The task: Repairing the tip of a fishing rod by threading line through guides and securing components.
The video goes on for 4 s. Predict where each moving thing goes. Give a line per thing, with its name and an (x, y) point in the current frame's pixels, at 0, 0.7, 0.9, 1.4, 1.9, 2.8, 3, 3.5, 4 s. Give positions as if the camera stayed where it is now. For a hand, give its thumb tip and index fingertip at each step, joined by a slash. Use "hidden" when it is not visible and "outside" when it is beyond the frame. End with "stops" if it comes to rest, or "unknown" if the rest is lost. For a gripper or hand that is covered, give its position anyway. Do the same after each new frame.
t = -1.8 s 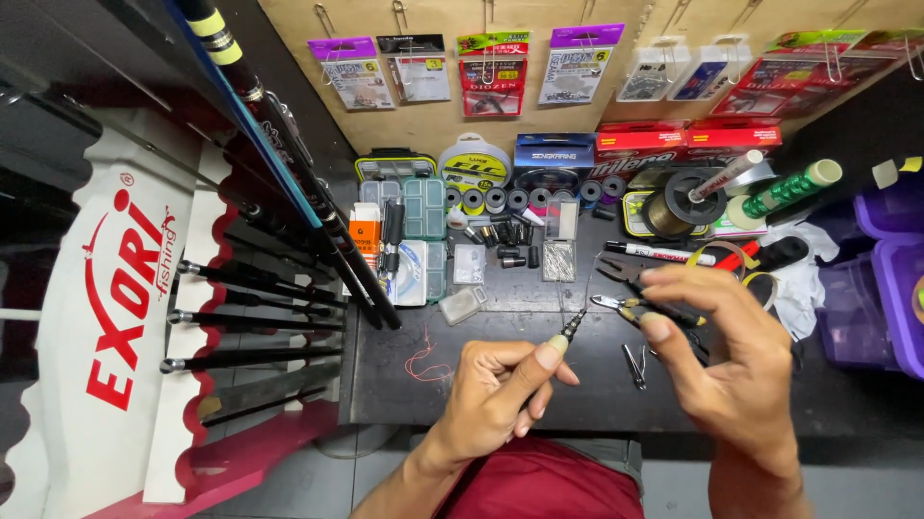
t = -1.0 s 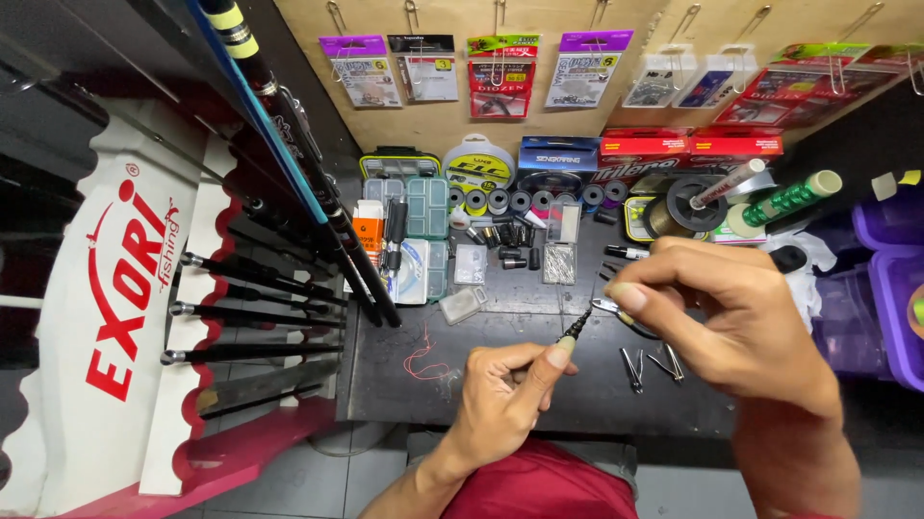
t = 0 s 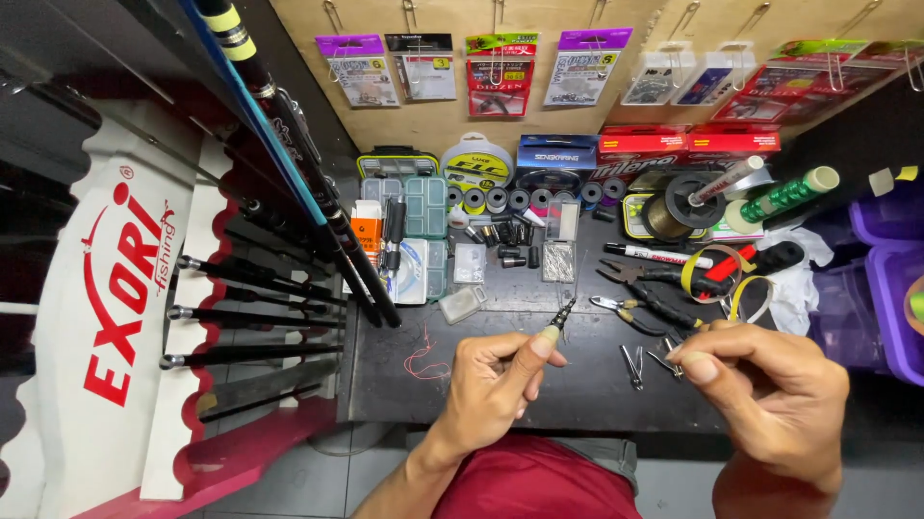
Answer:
black telescopic fishing rod: (543, 343) (529, 335) (528, 340) (541, 351) (525, 339) (522, 328) (522, 328) (529, 331) (540, 347)
thin fishing line: (628, 343) (606, 359) (605, 364) (600, 367) (587, 347) (619, 351) (619, 349) (619, 337) (627, 343)
left hand: (549, 338)/(564, 370) (539, 324)/(558, 365) (539, 329)/(559, 370) (551, 339)/(572, 386) (530, 328)/(555, 374) (527, 316)/(551, 361) (529, 314)/(554, 363) (551, 350)/(521, 351) (565, 379)/(538, 353)
right hand: (690, 358)/(684, 360) (667, 388)/(657, 390) (668, 393)/(658, 397) (628, 386)/(579, 296) (639, 365)/(621, 370) (686, 383)/(685, 373) (690, 377)/(688, 367) (675, 367)/(681, 358) (676, 369)/(686, 358)

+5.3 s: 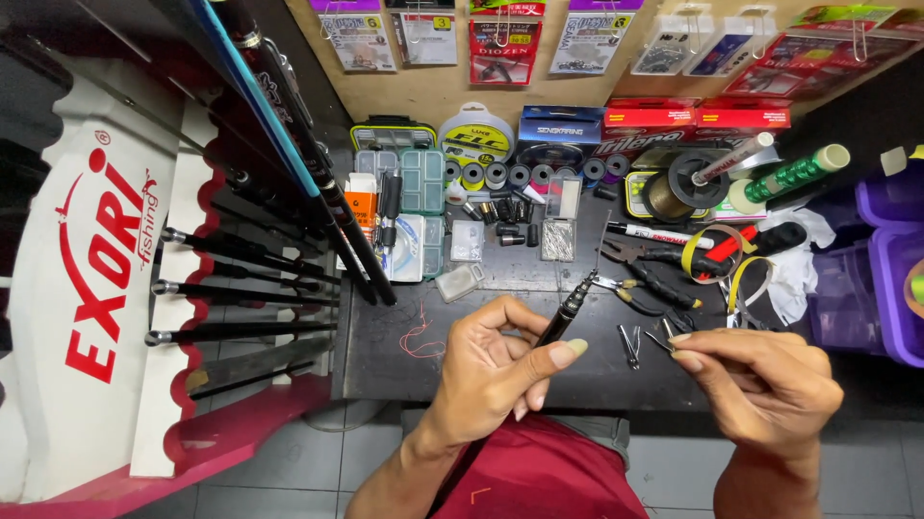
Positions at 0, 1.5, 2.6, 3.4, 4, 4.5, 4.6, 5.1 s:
black telescopic fishing rod: (553, 330) (566, 342) (583, 345) (580, 337) (570, 336) (583, 340) (580, 342) (590, 347)
left hand: (573, 351)/(546, 341) (560, 347)/(577, 387) (580, 355)/(603, 367) (582, 353)/(596, 348) (588, 354)/(568, 341) (576, 351)/(600, 356) (591, 365)/(590, 351) (589, 360)/(605, 358)
right hand: (681, 346)/(689, 340) (661, 346)/(671, 341) (647, 348)/(656, 339) (653, 338)/(659, 332) (659, 336)/(666, 330) (648, 340)/(654, 330) stops

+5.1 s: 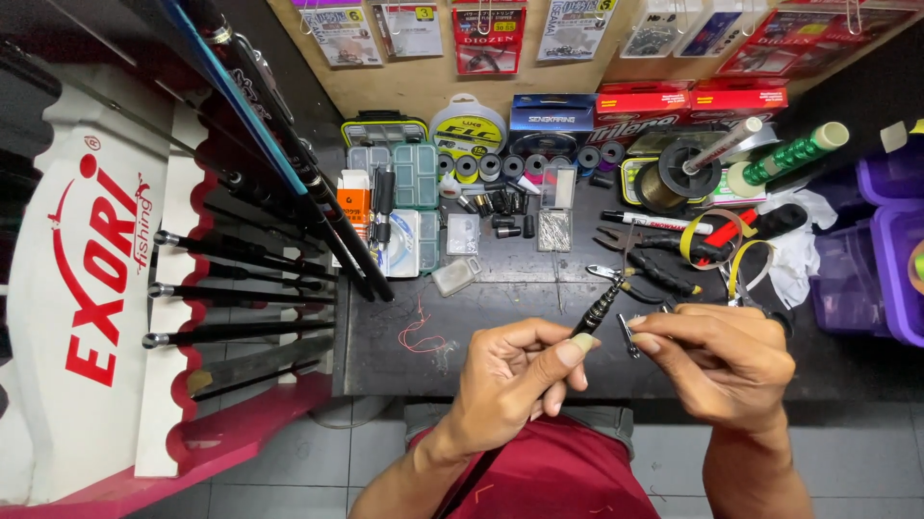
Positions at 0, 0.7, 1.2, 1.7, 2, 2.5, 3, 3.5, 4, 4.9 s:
black telescopic fishing rod: (577, 336) (580, 335) (529, 321) (480, 323) (473, 325) (477, 325) (522, 310) (504, 300) (460, 296) (534, 311)
thin fishing line: (616, 317) (614, 316) (607, 263) (578, 262) (566, 262) (548, 262) (609, 220) (683, 198) (692, 265) (559, 296)
left hand: (577, 349)/(594, 347) (588, 348)/(587, 317) (540, 333)/(536, 305) (494, 334)/(481, 307) (486, 339)/(472, 312) (492, 339)/(479, 313) (532, 322)/(525, 293) (514, 309)/(509, 283) (473, 310)/(461, 279) (536, 329)/(535, 304)
right hand: (635, 330)/(640, 324) (630, 327)/(637, 321) (692, 255)/(670, 229) (672, 185)/(735, 159) (674, 181)/(725, 156) (637, 183)/(639, 159) (736, 81)/(717, 69) outside (894, 309)/outside (612, 329)/(543, 272)

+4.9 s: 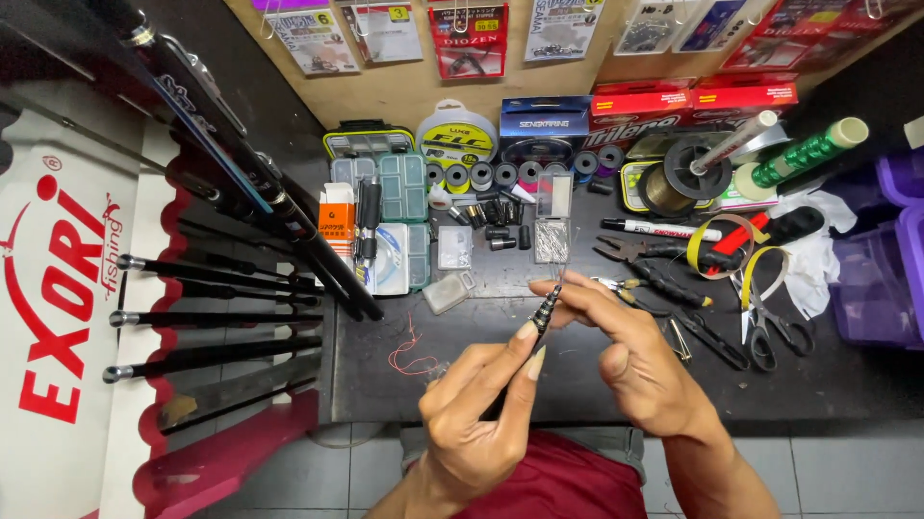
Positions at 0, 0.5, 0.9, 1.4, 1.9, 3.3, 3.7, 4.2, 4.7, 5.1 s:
thin fishing line: (557, 320) (539, 349) (554, 332) (542, 335) (557, 306) (588, 293) (595, 287) (601, 285) stops
left hand: (532, 359)/(529, 331) (527, 346)/(524, 316) (533, 349)/(530, 319) (532, 345)/(528, 317) (533, 343)/(530, 315) (542, 362)/(539, 334) (537, 373)/(535, 334) (560, 386)/(526, 328) (540, 365)/(544, 366) (556, 377)/(536, 370)
right hand: (618, 362)/(539, 290) (560, 383)/(548, 373) (584, 350)/(572, 340) (570, 372)/(516, 373) (574, 310)/(563, 308) (613, 346)/(614, 263) (633, 347)/(631, 258) (647, 340)/(647, 255) stops

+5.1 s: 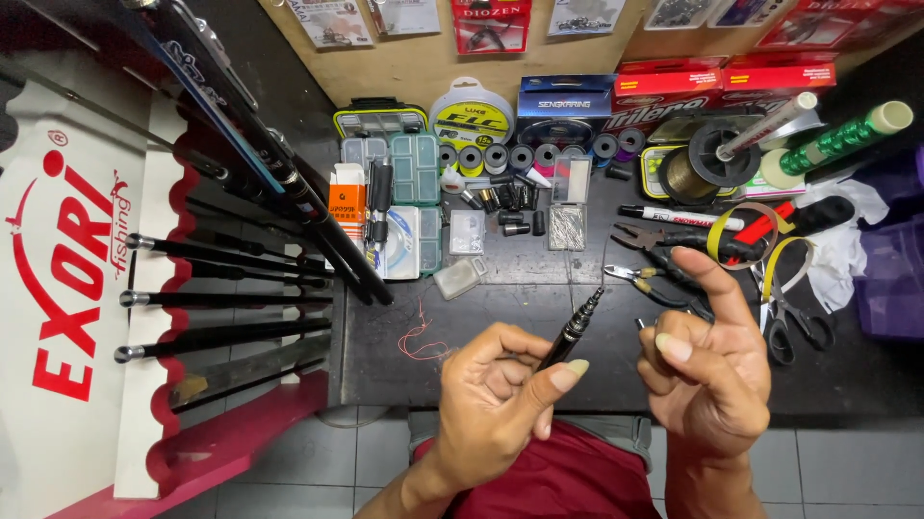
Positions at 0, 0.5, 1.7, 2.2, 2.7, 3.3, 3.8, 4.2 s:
black telescopic fishing rod: (560, 346) (552, 346) (570, 350) (569, 363) (551, 366) (562, 385) (575, 385) (545, 389)
thin fishing line: (630, 283) (628, 283) (632, 288) (627, 293) (623, 307) (614, 313) (627, 339) (616, 295)
left hand: (575, 373)/(554, 364) (545, 363)/(564, 346) (579, 379)/(555, 327) (576, 383)/(571, 352) (558, 372)/(555, 348) (570, 401)/(563, 372) (581, 399)/(578, 373) (553, 405)/(547, 374)
right hand: (674, 340)/(678, 251) (679, 338)/(689, 249) (662, 339)/(674, 252) (649, 345)/(660, 265) (705, 470)/(653, 328) (773, 402)/(658, 264) (660, 358)/(647, 329) (671, 271)/(651, 265)

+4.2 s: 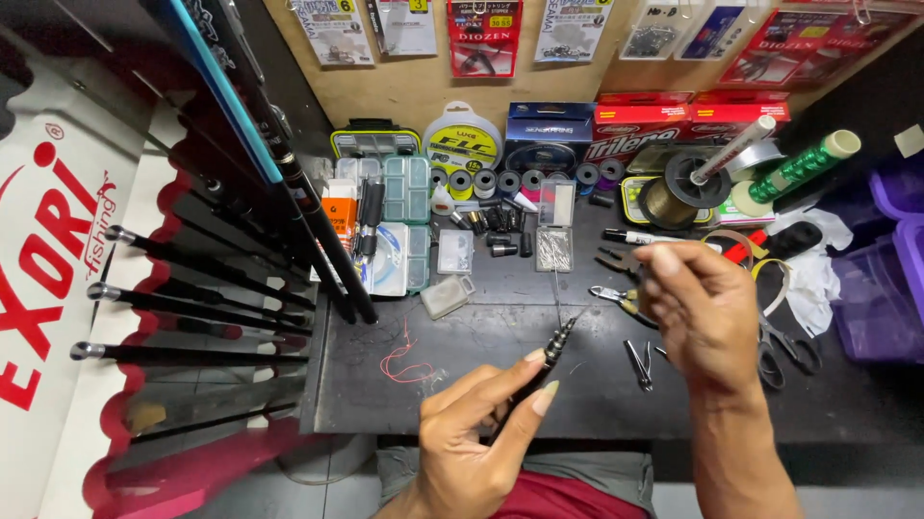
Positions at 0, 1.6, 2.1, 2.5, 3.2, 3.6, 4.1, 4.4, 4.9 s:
black telescopic fishing rod: (537, 373) (490, 332) (490, 332) (497, 333) (536, 302) (560, 254) (589, 217) (589, 213) (571, 212)
thin fishing line: (606, 288) hidden hidden hidden (569, 282) (580, 259) (610, 224) stops
left hand: (545, 393)/(539, 355) (502, 347)/(493, 314) (503, 345)/(494, 312) (508, 348)/(499, 315) (546, 321)/(536, 278) (571, 273)/(564, 232) (593, 241)/(588, 194) (599, 236)/(592, 187) (583, 232)/(573, 188)

